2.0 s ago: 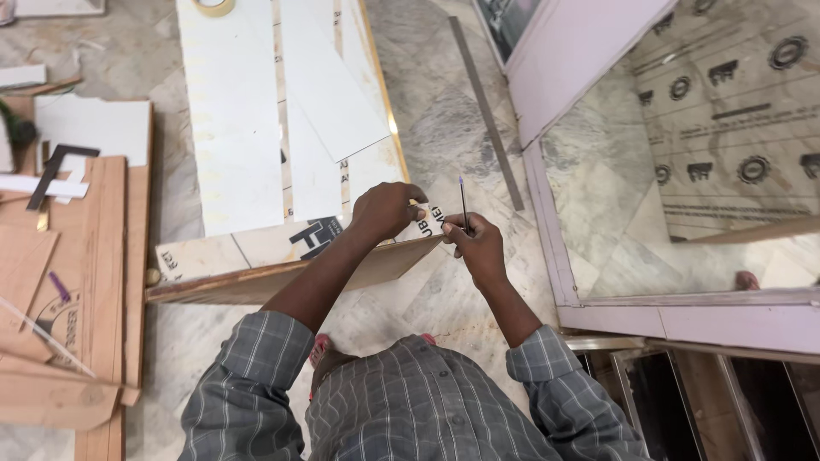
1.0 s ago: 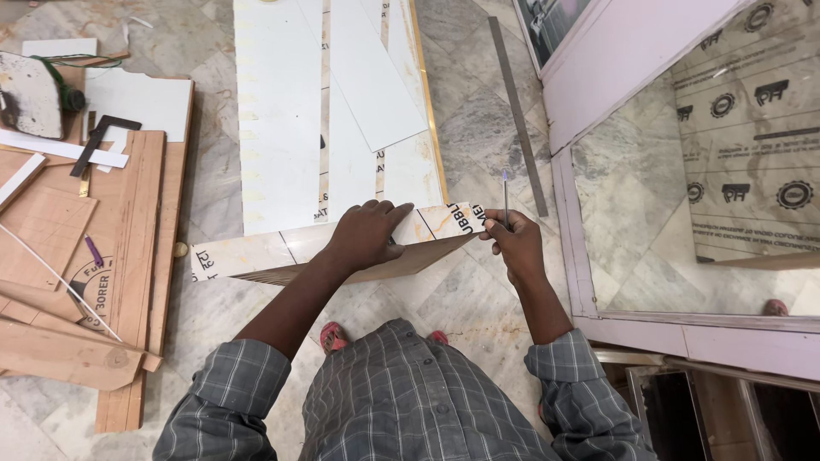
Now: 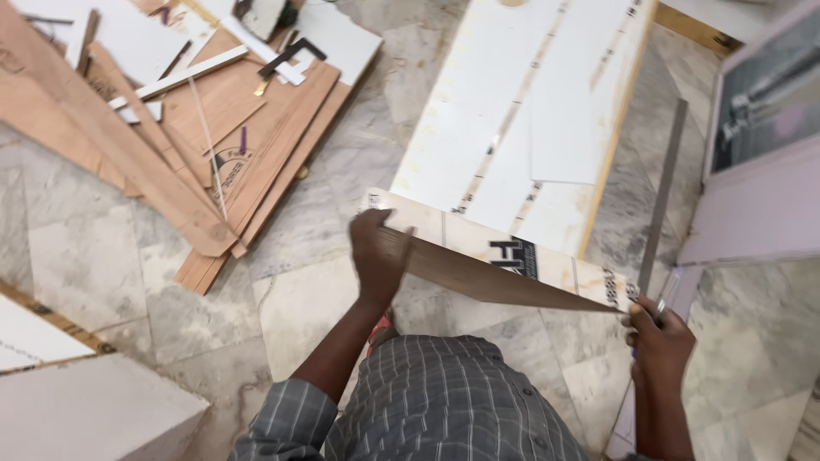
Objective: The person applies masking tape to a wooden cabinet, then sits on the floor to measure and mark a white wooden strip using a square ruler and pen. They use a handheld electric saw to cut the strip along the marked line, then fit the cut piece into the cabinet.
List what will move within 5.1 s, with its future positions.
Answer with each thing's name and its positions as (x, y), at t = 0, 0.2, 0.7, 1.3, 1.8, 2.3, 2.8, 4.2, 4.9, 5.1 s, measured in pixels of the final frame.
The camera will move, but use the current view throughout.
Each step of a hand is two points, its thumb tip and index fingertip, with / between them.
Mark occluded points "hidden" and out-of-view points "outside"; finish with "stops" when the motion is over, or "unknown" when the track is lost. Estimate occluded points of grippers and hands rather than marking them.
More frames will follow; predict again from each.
purple-capped ballpoint pen: (651, 323) (662, 317) (691, 325) (691, 319) (690, 324) (689, 319) (692, 319) (659, 287) stops
left hand: (415, 233)/(393, 212) (372, 219)/(357, 209) (384, 219)/(365, 206) (388, 213)/(366, 201) (383, 208)/(374, 187) (383, 211)/(373, 200) (383, 212)/(374, 173) (377, 215)/(381, 170) stops
right hand: (633, 306)/(636, 299) (641, 310)/(645, 305) (660, 310)/(663, 308) (660, 308)/(662, 309) (663, 309)/(665, 308) (660, 308)/(664, 309) (664, 310)/(666, 310) (640, 305)/(642, 286) (638, 306)/(637, 285) (637, 304)/(636, 285)

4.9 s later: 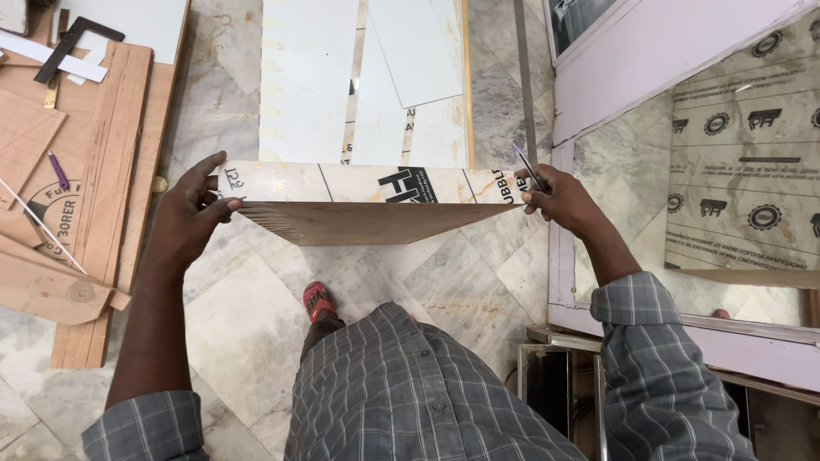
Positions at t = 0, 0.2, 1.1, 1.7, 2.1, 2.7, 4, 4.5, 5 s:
marble-patterned laminate strip with printed film: (374, 184) (371, 184) (371, 184) (368, 186) (370, 185) (375, 186) (404, 188) (410, 188) (414, 188)
left hand: (239, 203)/(222, 153) (238, 203)/(222, 154) (239, 203)/(221, 155) (369, 200)/(357, 157) (486, 210)/(487, 192) (481, 204)/(484, 203) (519, 197)/(498, 199) stops

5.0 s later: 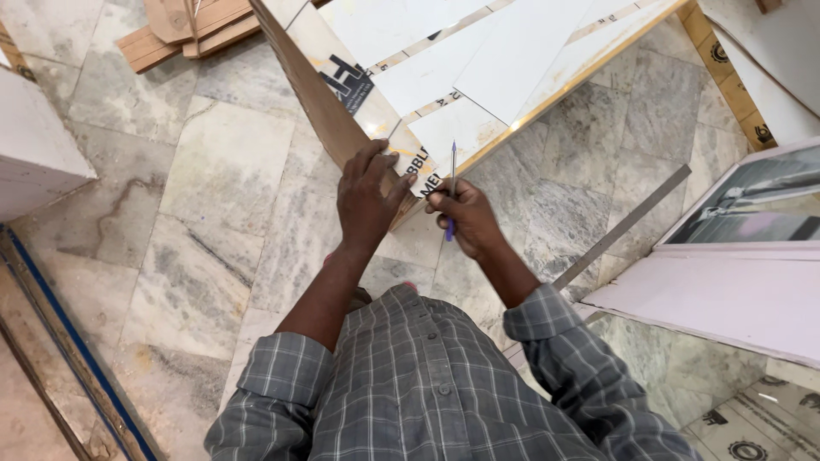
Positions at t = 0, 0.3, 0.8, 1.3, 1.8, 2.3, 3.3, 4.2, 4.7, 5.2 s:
purple-capped ballpoint pen: (452, 191) (450, 193) (451, 192) (452, 192) (453, 193) (449, 196) (448, 196) (446, 201) (452, 209) (446, 203)
left hand: (412, 179)/(393, 161) (412, 179)/(394, 161) (413, 180)/(394, 161) (417, 184)/(394, 160) (416, 202)/(398, 162) (414, 206)/(403, 168) (413, 200)/(403, 166) (394, 182)/(389, 160) outside outside

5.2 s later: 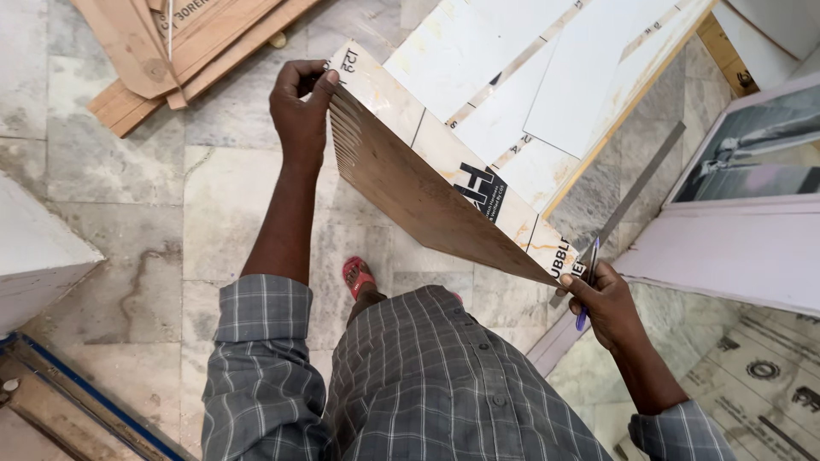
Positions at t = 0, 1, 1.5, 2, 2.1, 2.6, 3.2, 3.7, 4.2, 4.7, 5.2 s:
left hand: (335, 72)/(326, 70) (328, 70)/(325, 67) (346, 84)/(329, 67) (347, 83)/(330, 67) (347, 82)/(330, 66) (347, 82)/(328, 66) (352, 80)/(331, 60) (348, 84)/(328, 63) (348, 84)/(328, 64) (348, 87)/(324, 58) (392, 137)/(394, 123)

